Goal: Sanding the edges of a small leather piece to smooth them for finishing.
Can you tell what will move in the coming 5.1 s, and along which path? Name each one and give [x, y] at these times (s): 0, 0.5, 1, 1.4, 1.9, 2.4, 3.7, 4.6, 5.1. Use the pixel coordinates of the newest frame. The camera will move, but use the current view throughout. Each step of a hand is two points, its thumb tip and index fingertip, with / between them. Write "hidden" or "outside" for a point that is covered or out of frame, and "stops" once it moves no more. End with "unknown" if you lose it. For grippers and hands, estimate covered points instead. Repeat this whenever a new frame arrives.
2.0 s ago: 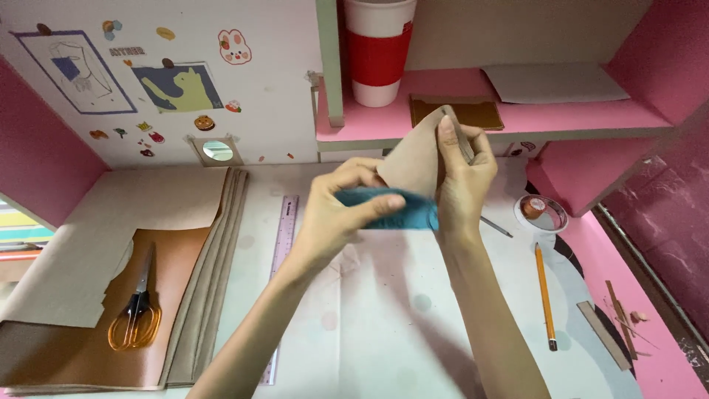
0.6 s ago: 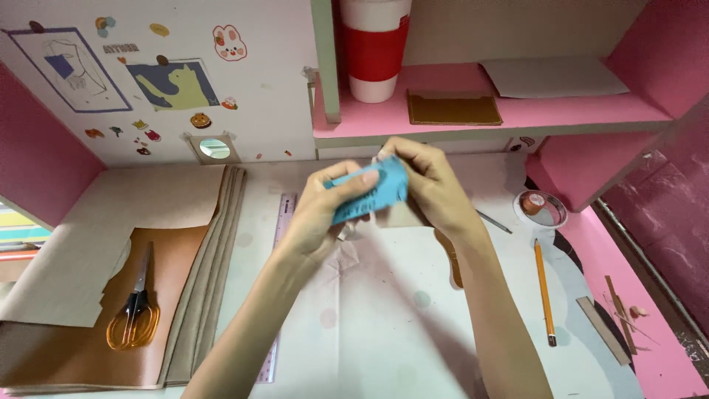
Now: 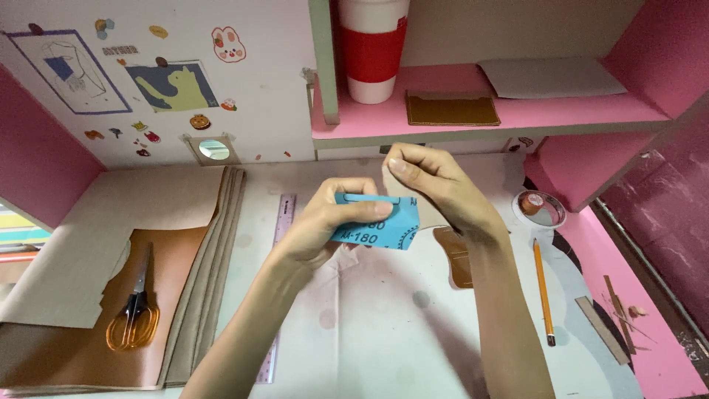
blue sandpaper sheet: [376, 222] [370, 218] [368, 199] [405, 261] [385, 241] [375, 205] [382, 260] [374, 200] [370, 200]
plain leather rectangle with beige back: [417, 201] [429, 216] [417, 222] [423, 189] [421, 194] [421, 216] [420, 189] [399, 164] [411, 196]
left hand: [390, 207]/[374, 217] [384, 206]/[371, 217] [377, 185]/[368, 198] [415, 252]/[404, 244] [401, 236]/[387, 231] [386, 196]/[374, 201] [398, 254]/[390, 244] [389, 187]/[376, 190] [380, 188]/[369, 192]
right hand: [397, 162]/[391, 181] [396, 172]/[397, 195] [392, 173]/[393, 194] [407, 139]/[398, 174] [411, 155]/[390, 162] [383, 169]/[368, 191] [407, 145]/[398, 167] [381, 162]/[403, 150] [379, 166]/[378, 164]

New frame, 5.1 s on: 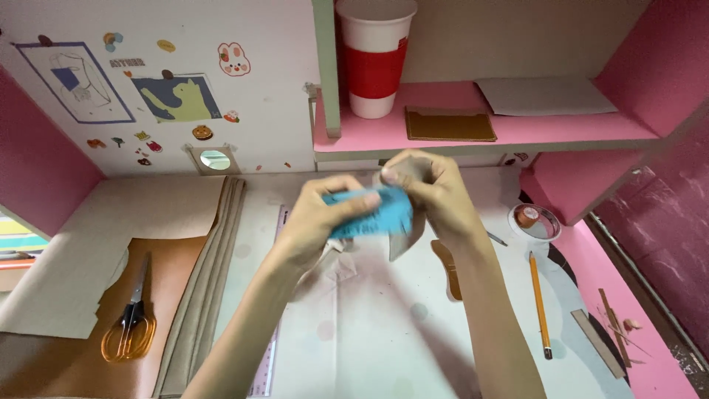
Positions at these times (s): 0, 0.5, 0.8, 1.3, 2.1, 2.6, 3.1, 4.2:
blue sandpaper sheet: [369, 212] [390, 218] [382, 210] [416, 245] [469, 250] [510, 208] [560, 127] [520, 134]
plain leather rectangle with beige back: [410, 208] [413, 182] [423, 205] [453, 172] [609, 160] [582, 230] [583, 232] [361, 279]
stitched brown leather pocket piece: [449, 269] [449, 269] [449, 269] [449, 269] [449, 269] [449, 269] [449, 269] [429, 255]
left hand: [379, 200]/[369, 204] [397, 209]/[385, 213] [382, 200]/[372, 206] [409, 249]/[406, 237] [413, 239]/[443, 246] [485, 210]/[505, 197] [556, 110]/[535, 86] [351, 256]/[347, 270]
right hand: [379, 178]/[377, 177] [395, 158]/[393, 163] [381, 155]/[380, 161] [451, 124]/[446, 130] [623, 143]/[631, 138] [588, 203]/[578, 201] [590, 230]/[587, 237] [420, 255]/[429, 246]

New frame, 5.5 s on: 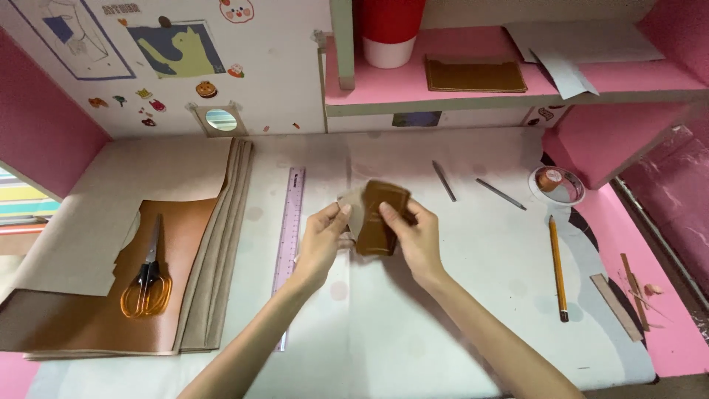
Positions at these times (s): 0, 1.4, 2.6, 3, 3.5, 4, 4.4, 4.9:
plain leather rectangle with beige back: [353, 209] [361, 182] [382, 205] [381, 203] [374, 186] stops
stitched brown leather pocket piece: [381, 218] [371, 206] [388, 198] [383, 202] [375, 200] stops
left hand: [349, 208]/[361, 208] [341, 210]/[364, 206] [347, 216]/[359, 212] [352, 212]/[355, 213] [343, 209]/[346, 207] stops
right hand: [374, 201]/[375, 213] [377, 197]/[373, 195] [395, 193]/[403, 195] [390, 199]/[403, 204] [405, 197]/[411, 181] [406, 201]/[417, 171] stops

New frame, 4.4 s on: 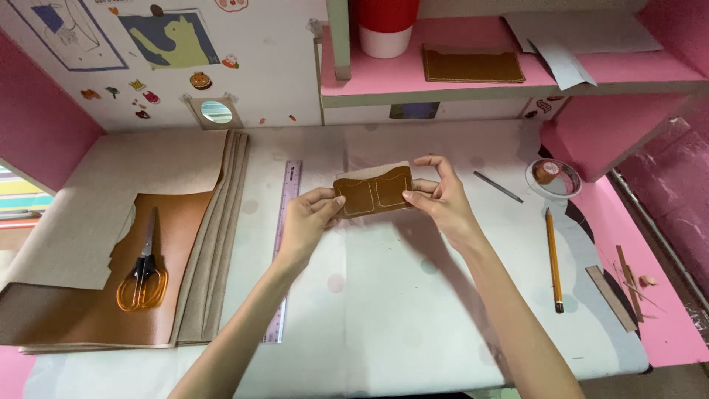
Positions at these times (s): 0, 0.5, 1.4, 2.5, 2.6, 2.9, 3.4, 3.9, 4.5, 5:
plain leather rectangle with beige back: [372, 175] [373, 174] [385, 225] [392, 224] [392, 224] [387, 224] [388, 226] [387, 226] [385, 228] [383, 245]
stitched brown leather pocket piece: [373, 193] [374, 193] [387, 239] [392, 239] [390, 239] [387, 239] [388, 243] [387, 241] [385, 243] [379, 265]
left hand: [341, 201]/[342, 195] [342, 203]/[341, 195] [361, 261]/[362, 243] [384, 259]/[387, 240] [383, 258]/[385, 240] [376, 258]/[357, 209] [368, 259]/[364, 234] [364, 259]/[367, 240] [369, 263]/[363, 217] [356, 254]/[360, 246]
right hand: [408, 196]/[418, 164] [408, 196]/[417, 162] [414, 244]/[413, 231] [417, 256]/[405, 230] [419, 253]/[406, 233] [413, 252]/[406, 234] [417, 248]/[412, 235] [425, 250]/[415, 234] [402, 258]/[394, 218] [380, 238]/[391, 243]

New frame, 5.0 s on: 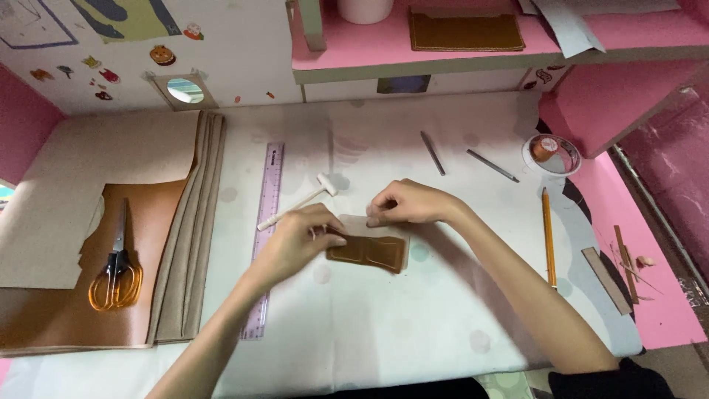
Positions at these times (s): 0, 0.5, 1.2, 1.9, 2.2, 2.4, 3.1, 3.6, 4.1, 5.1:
plain leather rectangle with beige back: [371, 229] [366, 238] [382, 232] [358, 220] stops
stitched brown leather pocket piece: [367, 252] [319, 176] [362, 228] stops
left hand: [342, 241]/[346, 233] [306, 201]/[302, 196] [348, 241]/[345, 223] [342, 250]/[348, 230] [355, 267]/[351, 227] [355, 270]/[357, 224] [357, 267]/[372, 243] [357, 266]/[370, 241] [357, 266]/[371, 241] [352, 255]/[370, 239]
right hand: [367, 223]/[379, 228] [380, 245]/[387, 259] [370, 269]/[368, 265] [398, 224]/[397, 220] [403, 226]/[398, 217] [404, 227]/[399, 217] [388, 270]/[380, 242] [401, 279]/[381, 246] [395, 278]/[380, 243] [393, 277]/[376, 254]

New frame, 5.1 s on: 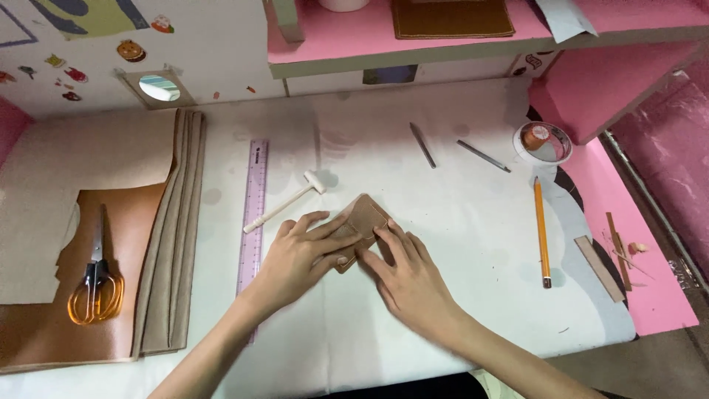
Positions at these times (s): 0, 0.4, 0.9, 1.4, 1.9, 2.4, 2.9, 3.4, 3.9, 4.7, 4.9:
orange-brown thread spool: [535, 136] [535, 136] [535, 136] [535, 136] [535, 136] [535, 136] [535, 136] [537, 135] [545, 107] [527, 109] [527, 109]
left hand: [341, 254]/[359, 236] [346, 261]/[350, 230] [336, 261]/[350, 244] [320, 277]/[337, 249] [340, 257]/[330, 241] [340, 254]/[329, 240] [327, 248]/[329, 246] [325, 246]/[325, 244] [322, 243]/[321, 240] stops
right hand: [383, 274]/[365, 252] [379, 273]/[370, 266] [361, 272]/[358, 261] [347, 247]/[355, 230] [347, 266]/[348, 233] [348, 251]/[353, 223] [566, 173]/[564, 158] [522, 133]/[538, 132] [532, 108]/[545, 118] [547, 146]/[556, 146] [542, 139]/[561, 137]

